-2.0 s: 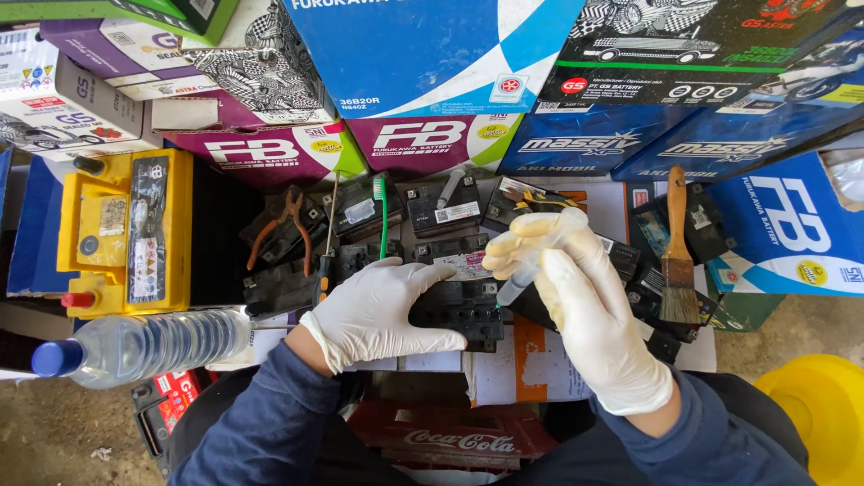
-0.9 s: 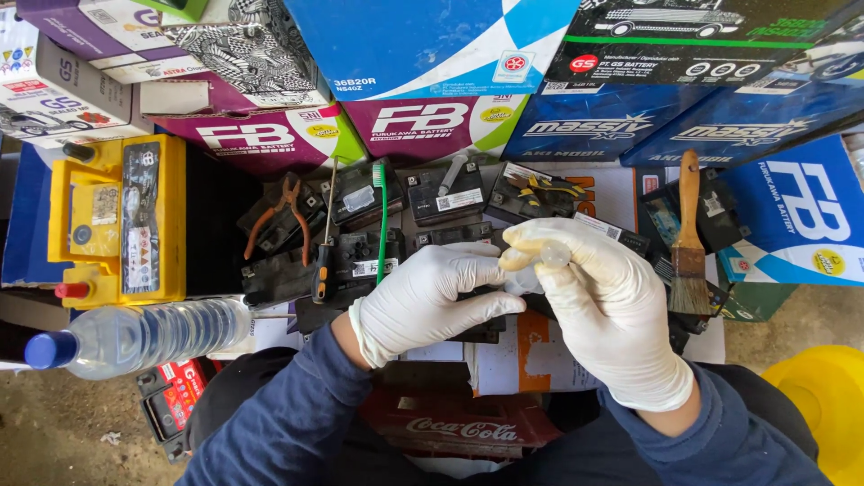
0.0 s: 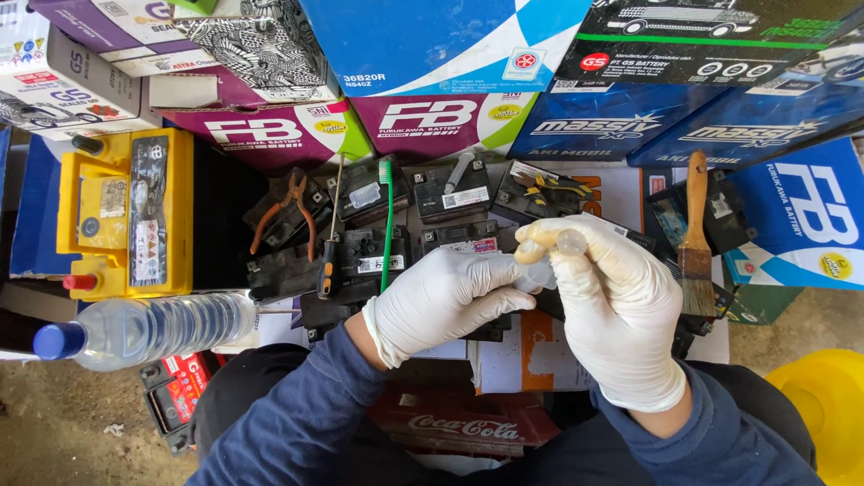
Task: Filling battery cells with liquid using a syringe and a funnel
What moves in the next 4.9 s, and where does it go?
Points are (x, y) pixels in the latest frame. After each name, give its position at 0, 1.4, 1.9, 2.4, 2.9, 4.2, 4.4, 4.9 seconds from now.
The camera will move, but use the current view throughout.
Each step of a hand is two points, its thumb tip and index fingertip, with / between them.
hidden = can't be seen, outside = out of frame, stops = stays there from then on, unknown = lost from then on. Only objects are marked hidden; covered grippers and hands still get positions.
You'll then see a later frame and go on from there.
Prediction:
clear plastic syringe with green needle hub: (544, 269) (590, 257) (584, 263) (578, 266) (576, 263) (577, 264) stops
left hand: (531, 308)/(535, 287) (451, 357)/(461, 233) (437, 339)/(454, 263) stops
right hand: (567, 241)/(530, 237) (654, 242)/(620, 212) (652, 245)/(604, 220) (633, 239)/(579, 214) (618, 234)/(566, 226) (624, 230)/(573, 228) (623, 244)/(552, 249) (640, 260)/(569, 258)

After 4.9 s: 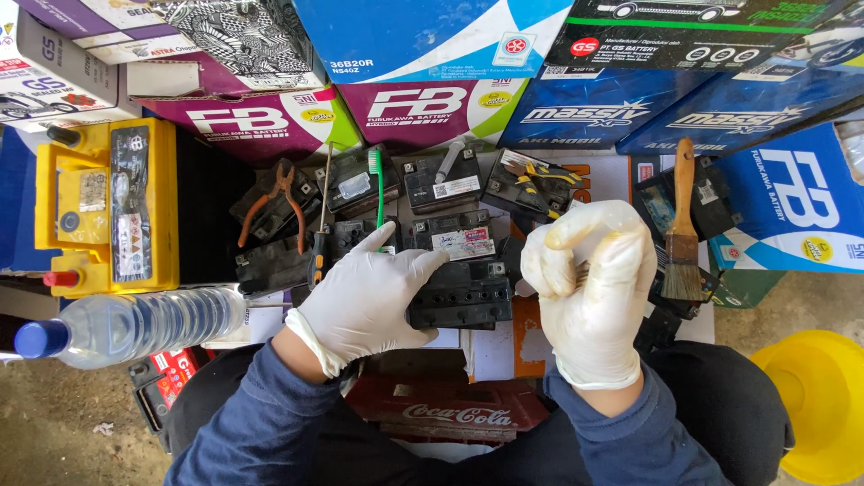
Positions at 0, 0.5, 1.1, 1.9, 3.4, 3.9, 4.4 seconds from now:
clear plastic syringe with green needle hub: (570, 254) (571, 251) (560, 247) (591, 270) (588, 279) (587, 279) (580, 281)
right hand: (627, 244)/(557, 245) (619, 230)/(556, 207) (601, 238)/(548, 236) (720, 262)/(603, 303) (659, 257)/(602, 305) (651, 257)/(596, 300) (647, 256)/(599, 300)

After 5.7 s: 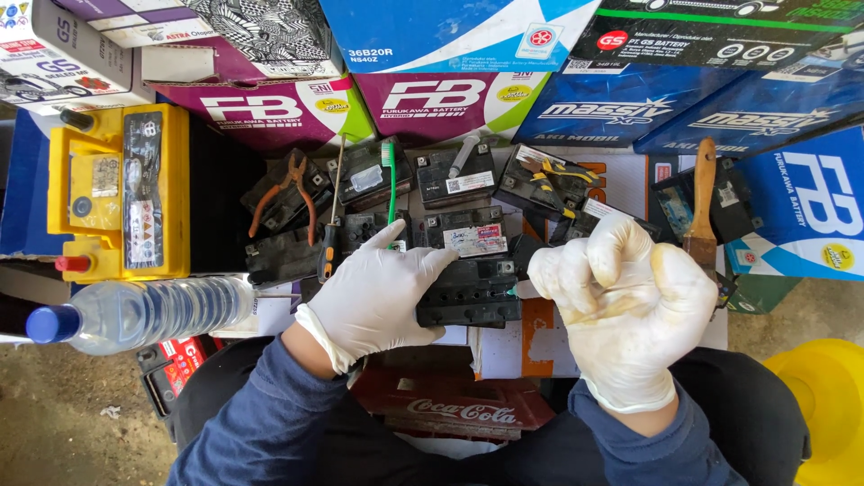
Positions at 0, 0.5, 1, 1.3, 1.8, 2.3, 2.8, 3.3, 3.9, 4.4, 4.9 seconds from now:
clear plastic syringe with green needle hub: (594, 283) (591, 284) (587, 285) (585, 285) (582, 286) (576, 287) (530, 267) (559, 267) (561, 275) stops
right hand: (662, 253)/(613, 285) (654, 253)/(610, 280) (638, 257)/(605, 281) (629, 243)/(606, 279) (621, 245)/(598, 276) (615, 253)/(595, 274) (560, 247)/(523, 227) (616, 226)/(552, 271) (588, 245)/(576, 268) (590, 249)/(579, 263) (596, 246)/(581, 262)

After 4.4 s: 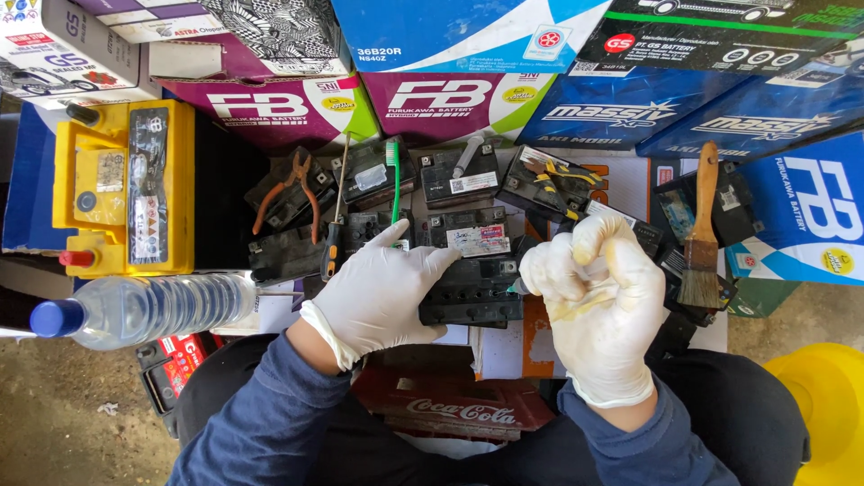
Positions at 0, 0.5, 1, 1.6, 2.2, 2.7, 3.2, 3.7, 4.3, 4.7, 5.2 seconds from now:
clear plastic syringe with green needle hub: (567, 275) (568, 275) (569, 275) (592, 253) (566, 249) (562, 246) (563, 243) (565, 241) (562, 241) (563, 238) (558, 234)
right hand: (596, 250)/(585, 264) (603, 248)/(588, 262) (599, 247)/(588, 258) (651, 234)/(629, 202) (604, 229)/(570, 199) (591, 226)/(558, 204) (587, 211)/(554, 219) (594, 211)/(558, 224) (589, 206)/(549, 231) (596, 207)/(551, 230) (585, 202)/(551, 154)

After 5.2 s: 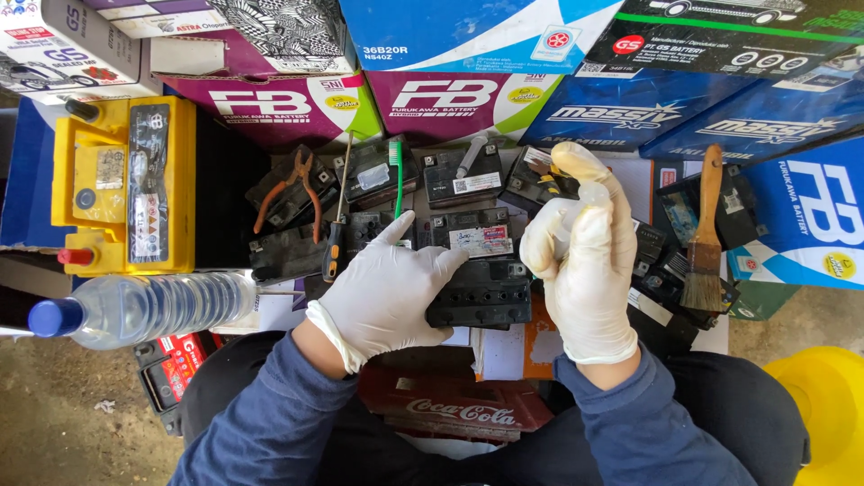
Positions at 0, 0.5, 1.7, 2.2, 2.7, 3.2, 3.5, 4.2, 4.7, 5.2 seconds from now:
clear plastic syringe with green needle hub: (567, 238) (543, 240) (570, 247) (582, 248) (586, 248) (623, 257) (612, 257) (596, 268) (590, 273) (586, 277)
right hand: (596, 206)/(561, 157) (553, 222)/(517, 225) (610, 233)/(550, 262) (621, 236)/(559, 278) (628, 226)/(567, 280) (750, 249)/(624, 282) (728, 235)/(612, 283) (658, 237)/(603, 267) (629, 228)/(599, 258) (602, 248)/(585, 258)

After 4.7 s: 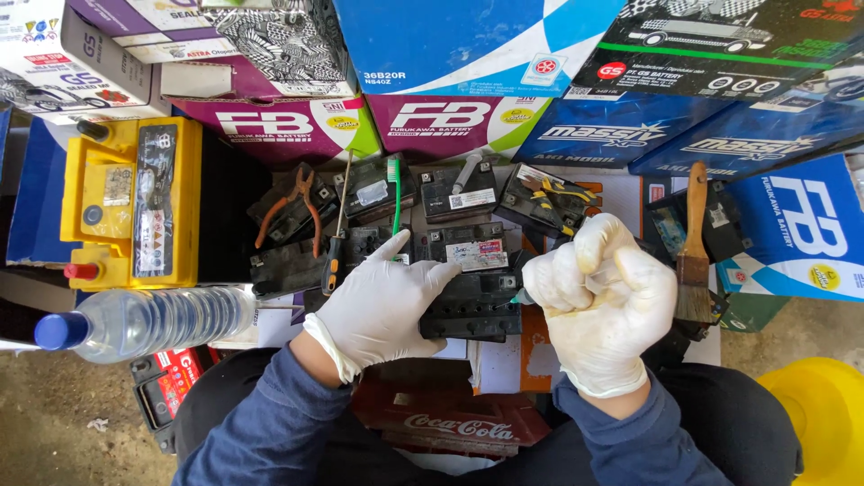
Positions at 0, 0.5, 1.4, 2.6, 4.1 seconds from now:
clear plastic syringe with green needle hub: (578, 283) (574, 287) (622, 253) (632, 258) outside
left hand: (439, 342)/(464, 261) (448, 349)/(467, 266) (451, 354)/(464, 270) (469, 377)/(471, 264) outside
right hand: (613, 241)/(586, 269) (588, 260)/(573, 269) (666, 252)/(684, 230) (640, 282)/(677, 242) (830, 465)/outside

